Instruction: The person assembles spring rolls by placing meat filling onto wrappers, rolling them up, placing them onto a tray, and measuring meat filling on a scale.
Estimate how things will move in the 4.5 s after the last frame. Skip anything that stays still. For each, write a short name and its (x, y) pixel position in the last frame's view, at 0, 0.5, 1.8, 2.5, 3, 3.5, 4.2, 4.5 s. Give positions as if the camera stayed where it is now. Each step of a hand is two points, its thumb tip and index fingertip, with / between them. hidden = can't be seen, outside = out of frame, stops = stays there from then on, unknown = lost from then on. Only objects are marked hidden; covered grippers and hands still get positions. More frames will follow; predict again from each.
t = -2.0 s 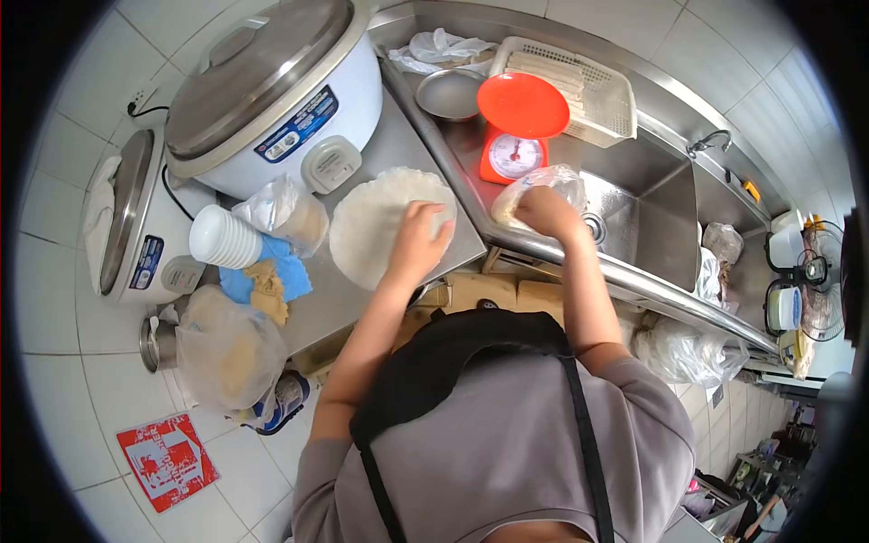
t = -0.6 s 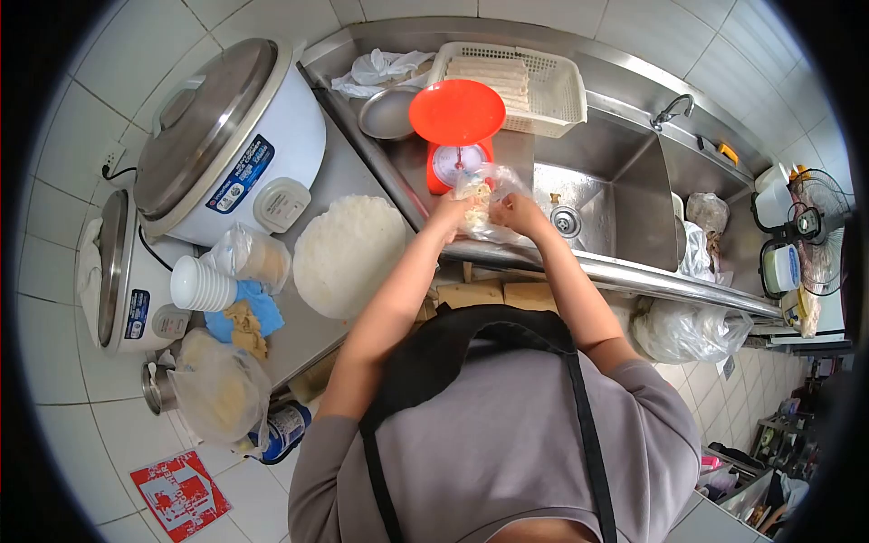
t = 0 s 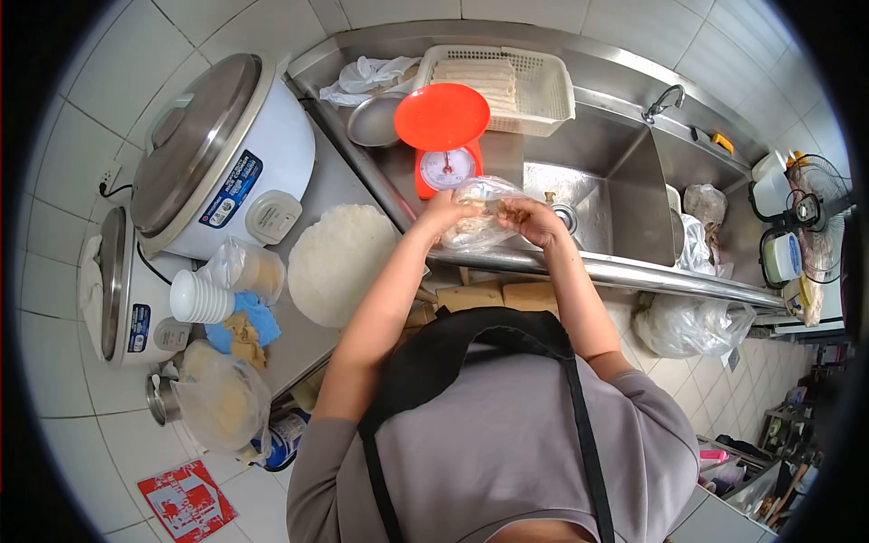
small clear bag with filling scraps: (479, 214) (470, 206) (433, 206) (595, 148) (533, 226) stops
lump of meat filling: (504, 216) (495, 211) (439, 111) stops
left hand: (480, 206)/(476, 197) (454, 195)/(472, 187) (377, 199)/(406, 189) (517, 187)/(523, 189) (335, 261)/(329, 251) (320, 302)/(303, 302) (320, 293)/(306, 295) (323, 293)/(309, 294)
right hand: (510, 199)/(502, 196) (494, 189)/(486, 194) (453, 120)/(447, 106) (589, 172)/(601, 155) (525, 80)/(524, 71) (364, 94)/(365, 96) (330, 86)/(327, 82) (371, 93)/(365, 77)

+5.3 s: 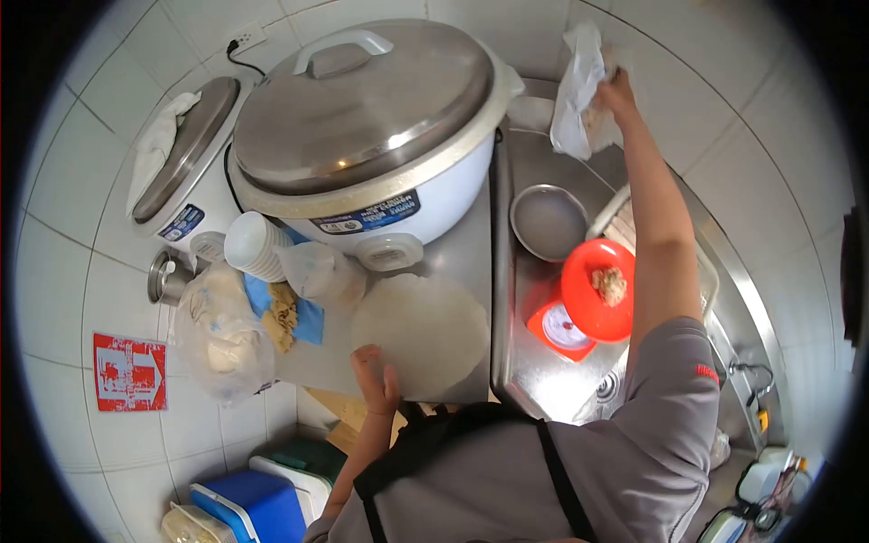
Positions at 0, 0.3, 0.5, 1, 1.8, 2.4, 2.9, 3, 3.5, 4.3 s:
white plastic bag: (578, 92) (707, 157) (762, 338) (656, 451) (608, 458) stops
large clear bag full of meat filling: (603, 109) (732, 154) (768, 341) (674, 447) (692, 467) (600, 403) (587, 395) (576, 397) (562, 394) (560, 394)
left hand: (389, 366)/(377, 351) (388, 372)/(377, 356) (391, 378)/(378, 361) (639, 418)/(653, 414) (648, 463)/(681, 407) (592, 441)/(613, 378) (568, 428)/(598, 370) (553, 439)/(601, 360) (536, 397)/(562, 367) (539, 398)/(560, 377)
right hand: (590, 80)/(612, 68) (726, 112)/(758, 91) (790, 297)/(816, 273) (656, 456)/(694, 437) (687, 497)/(713, 449) (567, 442)/(613, 379) (568, 411)/(596, 389) (566, 413)/(592, 389) (561, 427)/(589, 382) (556, 412)/(574, 385)

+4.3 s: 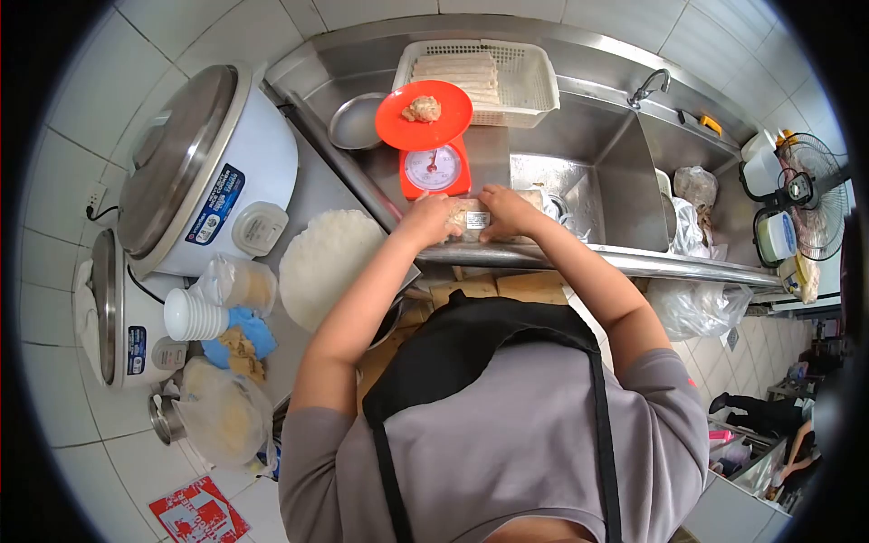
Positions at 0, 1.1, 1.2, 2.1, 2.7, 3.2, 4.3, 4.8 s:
large clear bag full of meat filling: (472, 219) (484, 215) (484, 213) (509, 196) (472, 187) (473, 172) (474, 193) (506, 201)
left hand: (457, 234)/(458, 205) (480, 227)/(479, 203) (478, 222)/(477, 204) (521, 222)/(507, 163) (483, 221)/(448, 164) (488, 202)/(475, 175) (483, 225)/(465, 185) (493, 218)/(485, 195)
right hand: (488, 236)/(481, 204) (496, 231)/(494, 202) (493, 227)/(491, 204) (520, 182)/(516, 146) (466, 201)/(473, 161) (460, 195)/(474, 142) (481, 195)/(482, 168) (515, 194)/(528, 159)

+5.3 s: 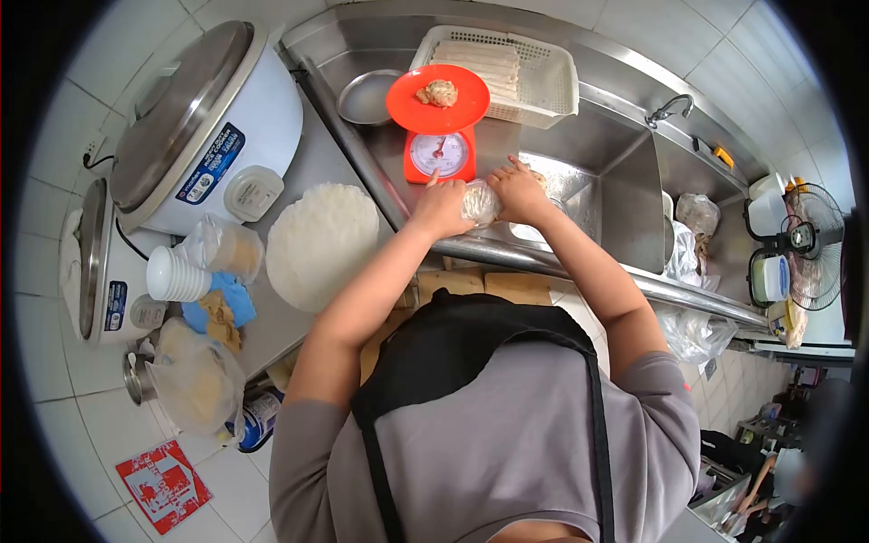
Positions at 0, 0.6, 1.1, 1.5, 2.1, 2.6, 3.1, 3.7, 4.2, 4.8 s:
large clear bag full of meat filling: (481, 205) (476, 205) (475, 206) (498, 199) (483, 202) (485, 196) (512, 186) (514, 188) (486, 184) (491, 190)
left hand: (471, 223)/(460, 193) (468, 232)/(462, 192) (468, 222)/(460, 192) (462, 208)/(458, 165) (468, 181)/(464, 176) (456, 165)/(452, 175) (484, 138)/(482, 150) (473, 218)/(471, 177) (472, 216)/(463, 185) (457, 195)/(452, 182)
right hand: (501, 212)/(493, 184) (487, 228)/(481, 183) (478, 213)/(480, 190) (500, 152)/(496, 141) (483, 175)/(481, 170) (512, 184)/(510, 161) (551, 130)/(546, 138) (546, 197)/(544, 170) (502, 201)/(501, 171) (521, 195)/(518, 178)

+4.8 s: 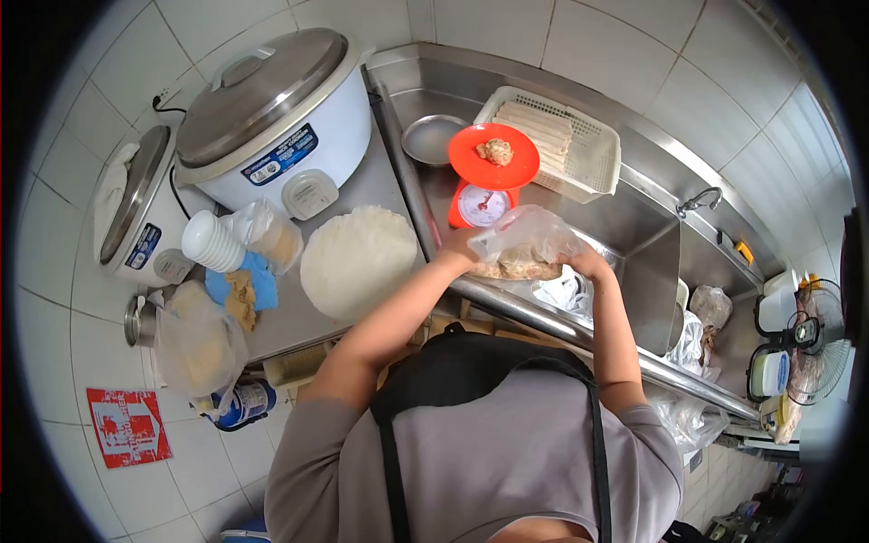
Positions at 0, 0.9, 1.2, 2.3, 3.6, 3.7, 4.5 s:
large clear bag full of meat filling: (523, 250) (528, 263) (533, 263) (518, 267) stops
round metal bowl: (432, 140) (432, 140) (432, 140) (436, 138) (400, 151) (398, 155) (394, 164)
white basket tray of spring rolls: (549, 141) (549, 141) (549, 141) (549, 141) (540, 134) (534, 132) (468, 110)
left hand: (492, 247)/(490, 234) (491, 279)/(497, 237) (506, 267)/(505, 249) (420, 153)/(421, 155) (388, 176)/(391, 178) (385, 180)/(389, 182) (363, 197)/(362, 197)
right hand: (548, 259)/(549, 244) (537, 280)/(533, 241) (528, 276)/(528, 237) (625, 234)/(619, 230) (605, 177)/(608, 167) (599, 173)/(602, 163) (545, 141)/(544, 135)

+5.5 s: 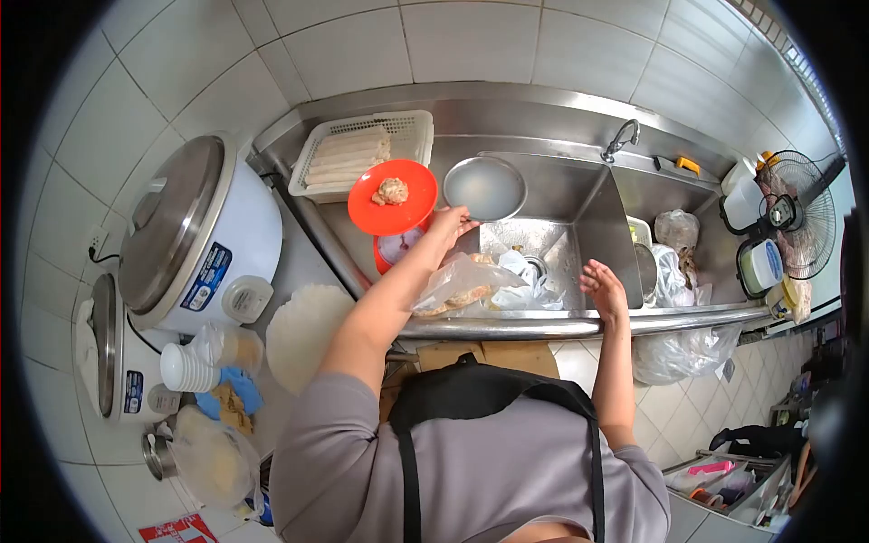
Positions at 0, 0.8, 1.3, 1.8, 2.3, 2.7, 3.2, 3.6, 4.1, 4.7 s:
large clear bag full of meat filling: (462, 286) (462, 286) (432, 262) (456, 271) (472, 266) (464, 265) (456, 259) (440, 263) (437, 288) (425, 262)
round metal bowl: (483, 189) (454, 190) stops
red kitchen scale: (395, 221) (381, 220) (373, 225) stops
left hand: (468, 209)/(467, 210) (404, 272)/(402, 256) (432, 302)/(420, 274) (434, 312)/(422, 272) (443, 296)/(437, 277) (436, 307)/(434, 277) (429, 297)/(424, 279) (414, 252)/(416, 259) (432, 249)/(427, 254) (425, 285)/(397, 227)
right hand: (599, 268)/(591, 261) (519, 302)/(509, 256) (466, 290)/(465, 263) (450, 300)/(455, 265) (456, 282)/(460, 257) (461, 316)/(457, 280) (457, 288)/(463, 270) (470, 230)/(468, 237) (426, 285)/(434, 245) (455, 209)/(453, 224)

